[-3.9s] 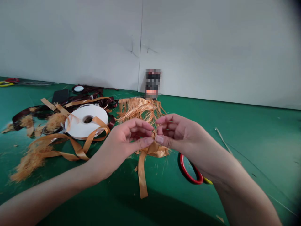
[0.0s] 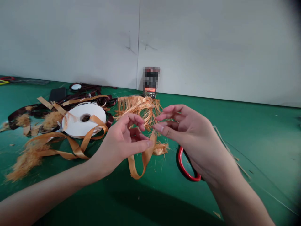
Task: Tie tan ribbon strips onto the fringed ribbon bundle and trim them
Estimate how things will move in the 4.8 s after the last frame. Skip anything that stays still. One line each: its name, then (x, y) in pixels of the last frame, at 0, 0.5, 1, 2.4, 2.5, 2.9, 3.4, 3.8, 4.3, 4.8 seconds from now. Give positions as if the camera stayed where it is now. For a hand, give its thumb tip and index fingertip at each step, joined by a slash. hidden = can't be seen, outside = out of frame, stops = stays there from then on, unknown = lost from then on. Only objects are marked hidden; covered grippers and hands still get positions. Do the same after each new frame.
short tan ribbon strip: (145, 162) (149, 162) (150, 162) (164, 155) (166, 158) (171, 161) stops
left hand: (153, 140)/(142, 126) (152, 136)/(145, 126) (153, 132)/(148, 135) (151, 130)/(149, 140) (149, 127)/(147, 139) (156, 135)/(151, 142) (144, 120)/(144, 126) (152, 135)/(148, 141) (138, 120)/(137, 132) (149, 132)/(146, 141)
right hand: (152, 122)/(164, 113) (154, 120)/(163, 112) (150, 131)/(160, 117) (151, 142)/(155, 143) (151, 142)/(156, 144) (152, 144)/(157, 140) (152, 143)/(159, 140) (152, 140)/(159, 140) stops

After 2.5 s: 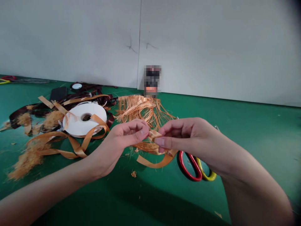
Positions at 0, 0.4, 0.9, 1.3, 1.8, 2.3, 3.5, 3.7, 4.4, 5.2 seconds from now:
short tan ribbon strip: (167, 159) (172, 162) (173, 163) (173, 162) (173, 162) (174, 162) (174, 162) (174, 163) (176, 166) (174, 168)
left hand: (150, 127)/(148, 139) (157, 135)/(152, 142) (145, 120)/(145, 126) (153, 135)/(149, 141) (139, 120)/(138, 132) (150, 132)/(147, 141) (150, 129)/(146, 137) (145, 125)/(140, 136) (130, 120)/(127, 129) (143, 132)/(142, 141)
right hand: (152, 142)/(157, 144) (153, 144)/(158, 140) (154, 143)/(160, 140) (154, 140)/(160, 140) (155, 138)/(161, 139) (154, 139)/(161, 140) (154, 142)/(161, 143) (156, 141)/(161, 142) (160, 145)/(165, 147) (170, 149)/(166, 152)

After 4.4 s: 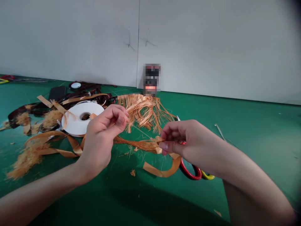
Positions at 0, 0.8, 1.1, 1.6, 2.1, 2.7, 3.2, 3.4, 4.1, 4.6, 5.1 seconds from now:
short tan ribbon strip: (175, 166) (173, 167) (172, 164) (149, 158) (130, 161) (137, 146) (133, 147) (134, 144) (131, 147) (134, 147) (131, 146)
large scissors with red and yellow handles: (189, 167) (189, 167) (189, 167) (189, 167) (189, 167) (192, 153) (228, 166) (200, 173) (180, 173) (179, 175) (177, 169)
left hand: (127, 119)/(124, 128) (141, 130)/(139, 140) (133, 130)/(140, 140) (144, 127)/(139, 111) (146, 137)/(143, 131) (139, 145)/(139, 138) (136, 142)/(136, 128) (138, 141)/(130, 132) (136, 151)/(128, 140) (136, 152)/(126, 140) (142, 147)/(126, 138)
right hand: (158, 144)/(163, 146) (169, 148)/(165, 151) (174, 143)/(167, 146) (148, 134)/(151, 134) (175, 143)/(180, 142) (195, 162)/(201, 168) (205, 178)/(218, 181) (194, 190)/(205, 176) (176, 191)/(192, 182) (180, 186)/(191, 189) (179, 179)/(185, 180)

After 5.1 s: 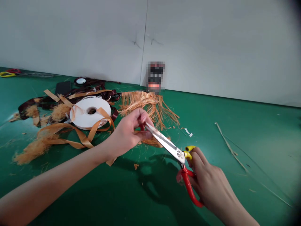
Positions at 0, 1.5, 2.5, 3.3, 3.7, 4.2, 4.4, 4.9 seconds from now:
short tan ribbon strip: (143, 132) (152, 132) (151, 127) (153, 138) stops
large scissors with red and yellow handles: (181, 156) (191, 142) stops
left hand: (153, 134)/(140, 124) (162, 109)/(155, 104) (165, 113)/(157, 108) (167, 122)/(162, 115) stops
right hand: (182, 165)/(187, 166) (164, 112)/(160, 117) (166, 107)/(164, 115) (174, 111)/(177, 104) (173, 110)/(176, 102) (170, 110)/(176, 103) (175, 107)/(181, 99) (171, 108)/(177, 101)

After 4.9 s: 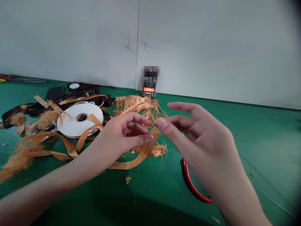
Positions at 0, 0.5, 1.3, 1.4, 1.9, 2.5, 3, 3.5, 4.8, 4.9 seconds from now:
short tan ribbon strip: (140, 158) (140, 158) (133, 155) stops
left hand: (154, 136)/(148, 127) (155, 136)/(148, 127) (157, 140)/(150, 130) (157, 140)/(151, 130) (154, 136)/(149, 128) (153, 136)/(148, 128) (157, 139)/(151, 129) (158, 144)/(153, 133) (152, 128)/(146, 121) (152, 127)/(146, 120)
right hand: (157, 120)/(166, 110) (158, 119)/(170, 106) (160, 121)/(165, 111) (161, 121)/(166, 110) (155, 122)/(166, 108) (165, 118)/(175, 105) (155, 125)/(163, 114) (162, 123)/(171, 119) (154, 129)/(168, 110) (155, 129)/(168, 110)

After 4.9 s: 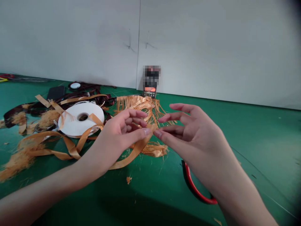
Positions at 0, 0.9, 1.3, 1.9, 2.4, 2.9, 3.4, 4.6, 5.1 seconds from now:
short tan ribbon strip: (135, 153) (142, 157) (142, 157) (143, 158) (139, 156) stops
left hand: (153, 127)/(147, 119) (153, 123)/(149, 119) (157, 126)/(152, 120) (158, 128)/(152, 121) (147, 114)/(139, 110) (156, 132)/(150, 122) (159, 139)/(154, 128) (156, 136)/(151, 125) (155, 130)/(150, 121)
right hand: (157, 129)/(170, 110) (156, 136)/(166, 115) (156, 137)/(164, 116) (156, 137)/(163, 117) (157, 137)/(164, 117) (159, 125)/(164, 115) (157, 124)/(164, 115) (159, 132)/(169, 111) (159, 130)/(170, 112)

